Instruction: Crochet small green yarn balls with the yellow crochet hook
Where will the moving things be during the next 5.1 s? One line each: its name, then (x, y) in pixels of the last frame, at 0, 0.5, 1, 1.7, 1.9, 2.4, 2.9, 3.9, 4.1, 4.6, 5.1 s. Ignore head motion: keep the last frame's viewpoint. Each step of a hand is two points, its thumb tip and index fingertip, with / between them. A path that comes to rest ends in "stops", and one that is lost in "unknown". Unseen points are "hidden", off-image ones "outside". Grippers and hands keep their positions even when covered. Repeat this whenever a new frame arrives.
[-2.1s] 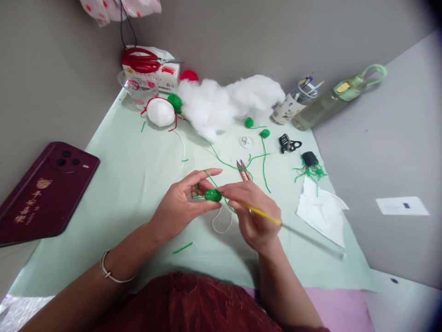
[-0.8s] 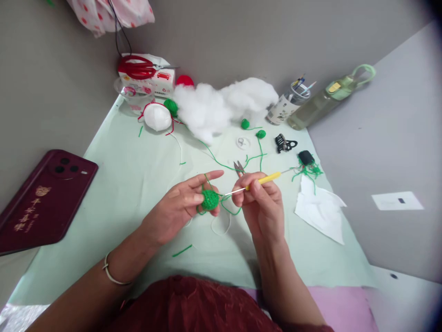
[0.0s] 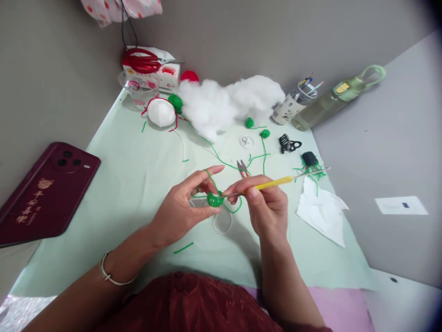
yellow crochet hook: (271, 184) (235, 233) (272, 228) (276, 183) (268, 194) (266, 186) (255, 193) (265, 205) (283, 208) (310, 233) (274, 217)
green crochet ball with trailing yarn: (215, 200) (218, 190) (216, 200) (222, 202) (222, 201) (217, 207) (220, 196) (239, 225) (251, 223) (247, 216) (229, 200)
left hand: (223, 207)/(226, 174) (226, 194)/(219, 166) (219, 194)/(221, 168) (222, 198)/(223, 169) (225, 202)/(223, 168) (218, 200)/(222, 172) (222, 195)/(210, 158) (161, 151)/(163, 186) (163, 148)/(181, 219) (229, 214)/(235, 175) (232, 201)/(224, 165)
right hand: (249, 189)/(236, 191) (229, 198)/(210, 194) (235, 205)/(231, 198) (254, 184)/(245, 187) (242, 192)/(233, 191) (244, 188)/(235, 190) (228, 192)/(224, 188) (250, 212)/(245, 208) (261, 211)/(255, 205) (260, 209)/(257, 209) (240, 193)/(233, 190)

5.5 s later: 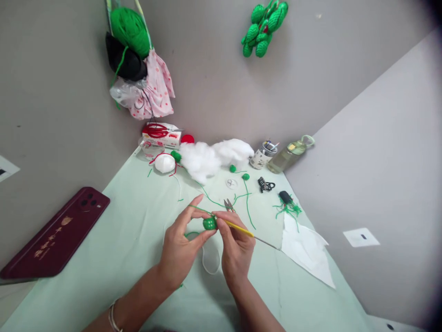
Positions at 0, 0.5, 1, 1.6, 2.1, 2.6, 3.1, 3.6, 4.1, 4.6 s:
yellow crochet hook: (240, 230) (262, 244) (298, 242) (279, 245) (240, 227) (243, 218) (213, 264) (246, 221) (241, 218) (234, 227)
green crochet ball with trailing yarn: (210, 223) (229, 234) (251, 243) (237, 249) (204, 237) (203, 232) (203, 224) (198, 231) (201, 233) (204, 236)
left hand: (215, 225)/(204, 199) (234, 234)/(218, 202) (261, 241)/(247, 209) (239, 251)/(241, 215) (208, 243)/(209, 196) (207, 235)/(208, 198) (206, 222)/(200, 199) (202, 232)/(206, 203) (201, 223)/(207, 207) (208, 240)/(210, 209)
right hand: (220, 218)/(215, 217) (237, 230)/(236, 222) (277, 239)/(272, 235) (269, 243)/(257, 245) (222, 227)/(214, 224) (230, 219)/(219, 225) (208, 239)/(195, 227) (231, 220)/(223, 223) (230, 216)/(222, 222) (215, 224)/(207, 223)

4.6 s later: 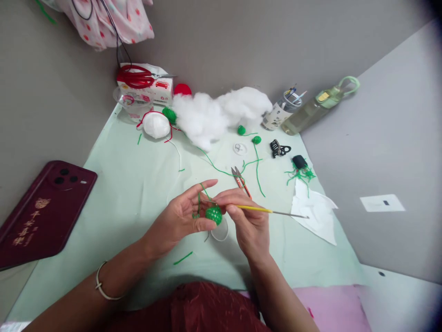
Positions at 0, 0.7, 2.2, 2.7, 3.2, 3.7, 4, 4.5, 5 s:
yellow crochet hook: (254, 208) (248, 210) (236, 261) (254, 259) (260, 252) (266, 228) (260, 212) (260, 212) (254, 210)
green crochet ball with trailing yarn: (213, 216) (207, 214) (209, 208) (210, 213) (208, 214) (200, 215) (203, 221) (213, 219) (210, 215)
left hand: (220, 223)/(218, 182) (215, 219)/(206, 168) (208, 201)/(205, 180) (210, 203)/(209, 173) (213, 215)/(217, 184) (207, 221)/(215, 181) (207, 210)/(223, 194) (213, 215)/(224, 190) (217, 218)/(215, 186)
right hand: (228, 204)/(217, 203) (223, 208)/(218, 207) (216, 220)/(206, 220) (223, 224)/(212, 218) (229, 227)/(221, 219) (236, 223)/(227, 223) (242, 216)/(233, 218) (243, 213)/(235, 215) (232, 207)/(226, 208)

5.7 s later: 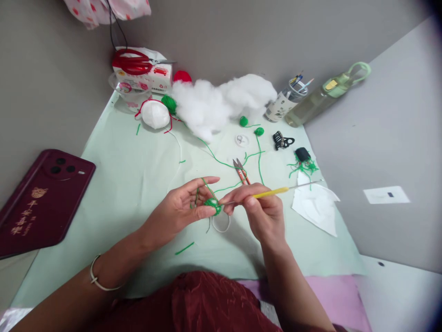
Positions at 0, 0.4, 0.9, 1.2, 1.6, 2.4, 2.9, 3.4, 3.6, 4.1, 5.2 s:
yellow crochet hook: (268, 193) (266, 193) (263, 190) (258, 189) (248, 213) (262, 189) (268, 205) (269, 234) (254, 261) (235, 254) (270, 201)
green crochet ball with trailing yarn: (213, 207) (211, 205) (208, 202) (206, 200) (206, 202) (213, 200) (211, 201) (210, 199) (210, 198) (212, 202) (212, 211)
left hand: (219, 206)/(219, 180) (218, 205)/(217, 179) (216, 203)/(214, 177) (212, 202)/(211, 175) (213, 204)/(214, 180) (217, 204)/(217, 191) (215, 203)/(218, 186) (215, 201)/(214, 181) (216, 201)/(211, 172) (217, 202)/(213, 174) (212, 207)/(226, 188)
right hand: (246, 198)/(234, 203) (244, 195)/(233, 200) (239, 193)/(227, 199) (232, 191)/(221, 197) (222, 209)/(212, 210) (248, 190)/(236, 197) (241, 203)/(229, 206) (235, 217)/(222, 211) (225, 218)/(212, 214) (219, 215)/(203, 216) (251, 203)/(241, 205)

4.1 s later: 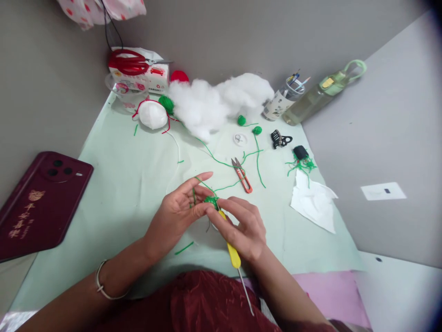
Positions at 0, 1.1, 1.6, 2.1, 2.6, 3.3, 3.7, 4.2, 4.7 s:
yellow crochet hook: (233, 253) (267, 199) (261, 210) (264, 197) (251, 242) (249, 246) (262, 222) (257, 235) (243, 248)
green crochet ball with trailing yarn: (211, 202) (210, 210) (214, 211) (209, 208) (204, 204) (208, 201) (208, 202) (205, 206) (202, 201)
left hand: (216, 201)/(211, 174) (210, 206)/(224, 187) (220, 214)/(224, 186) (217, 213)/(222, 185) (212, 208)/(217, 184) (215, 205)/(212, 178) (213, 204)/(214, 179) (209, 200)/(218, 185) (204, 194)/(213, 183)
right hand: (218, 215)/(202, 216) (248, 201)/(239, 204) (233, 204)/(225, 201) (242, 203)/(232, 204) (222, 214)/(211, 214) (222, 216)/(213, 206) (227, 209)/(217, 206) (224, 216)/(211, 213) (226, 221)/(206, 216)

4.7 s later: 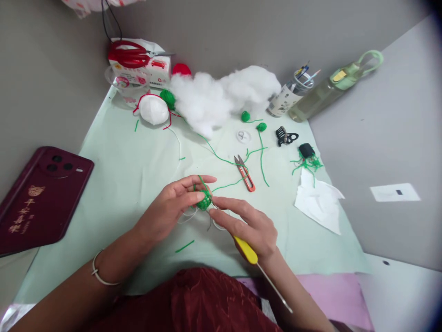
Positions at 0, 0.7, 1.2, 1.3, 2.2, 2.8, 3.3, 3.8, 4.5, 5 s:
yellow crochet hook: (247, 250) (264, 199) (269, 198) (270, 197) (265, 205) (256, 212) (230, 253) (230, 256) (258, 247) (273, 222)
left hand: (206, 192)/(215, 181) (218, 204)/(218, 179) (216, 204)/(219, 181) (216, 204)/(219, 182) (212, 206)/(214, 183) (206, 202)/(215, 184) (209, 198)/(213, 177) (212, 197)/(209, 172) (214, 202)/(221, 177) (215, 213)/(218, 177)
right hand: (229, 221)/(208, 215) (240, 198)/(230, 197) (244, 199)/(233, 200) (244, 198)/(232, 201) (234, 204)/(223, 206) (225, 208)/(212, 209) (216, 211)/(202, 208) (216, 214)/(202, 212) (229, 214)/(219, 209) (240, 214)/(231, 211)

